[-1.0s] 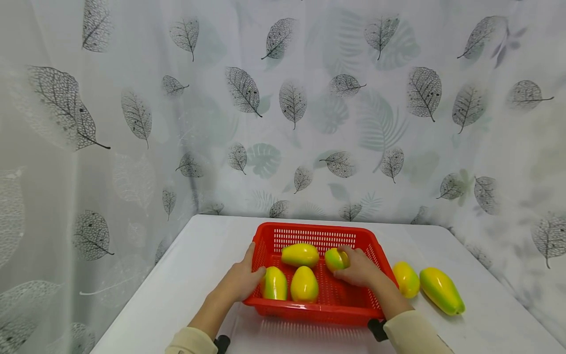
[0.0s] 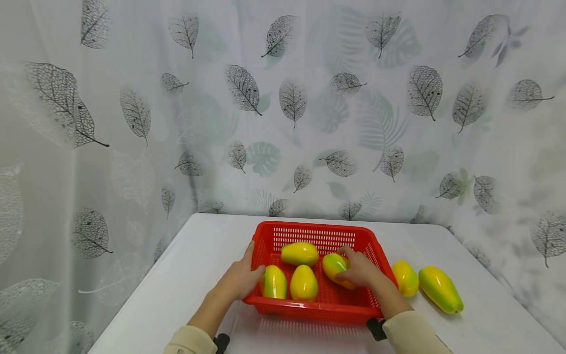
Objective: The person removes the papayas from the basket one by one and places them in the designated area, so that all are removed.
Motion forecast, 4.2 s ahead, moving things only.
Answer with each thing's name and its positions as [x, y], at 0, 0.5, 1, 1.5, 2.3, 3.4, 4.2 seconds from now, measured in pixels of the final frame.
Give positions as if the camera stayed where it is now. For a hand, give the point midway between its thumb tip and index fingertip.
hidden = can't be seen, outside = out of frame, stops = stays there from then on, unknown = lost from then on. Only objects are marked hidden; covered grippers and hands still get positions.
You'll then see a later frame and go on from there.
yellow-green papaya: [338, 269] [337, 269] [336, 268] [333, 263] [340, 254] [358, 243] [378, 242]
right hand: [339, 266] [339, 267] [338, 265] [335, 260] [342, 251] [362, 239] [381, 237]

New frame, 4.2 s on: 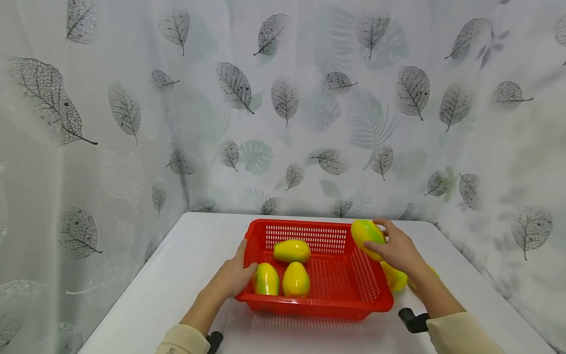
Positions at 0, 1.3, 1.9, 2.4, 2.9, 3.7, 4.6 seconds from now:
yellow-green papaya: [368, 239] [406, 243] [429, 250] [443, 257] [444, 259] [449, 267] hidden
right hand: [372, 234] [414, 240] [437, 247] [453, 254] [455, 255] [461, 265] unknown

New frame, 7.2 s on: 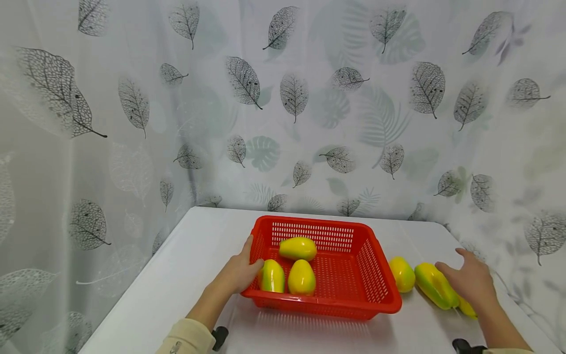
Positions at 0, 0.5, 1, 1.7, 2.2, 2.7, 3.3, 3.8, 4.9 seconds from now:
right hand: [454, 259] [435, 249] [415, 247] [403, 247] [397, 246] [391, 246] [380, 245] [371, 244] [341, 250]

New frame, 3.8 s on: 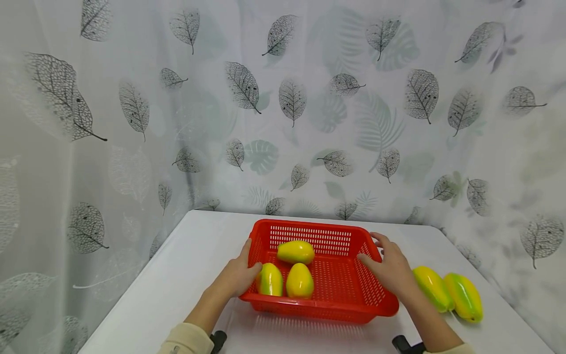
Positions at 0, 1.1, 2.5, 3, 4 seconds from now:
right hand: [368, 247] [339, 252] [305, 262] [295, 266] [289, 283]

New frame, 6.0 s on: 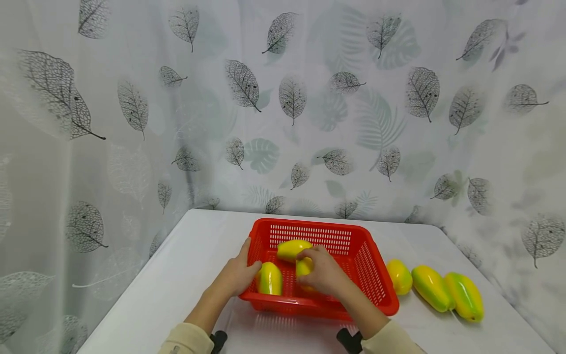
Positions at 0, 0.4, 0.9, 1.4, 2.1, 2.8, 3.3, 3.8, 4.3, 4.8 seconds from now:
yellow papaya: [305, 271] [310, 270] [315, 269] [321, 267] [324, 265] [335, 267] [342, 271] [350, 271] [364, 272] [375, 273]
right hand: [298, 272] [302, 269] [307, 268] [313, 267] [316, 265] [327, 267] [332, 270] [341, 268] [354, 268] [365, 268]

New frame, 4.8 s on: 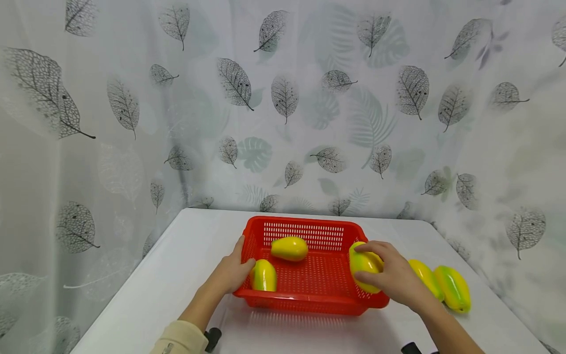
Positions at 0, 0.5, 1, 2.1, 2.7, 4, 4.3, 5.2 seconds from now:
yellow papaya: [366, 267] [376, 270] [388, 273] [405, 288] [406, 304] [402, 323] stops
right hand: [357, 263] [366, 264] [378, 265] [396, 277] [392, 292] [390, 310] [389, 311] [394, 291]

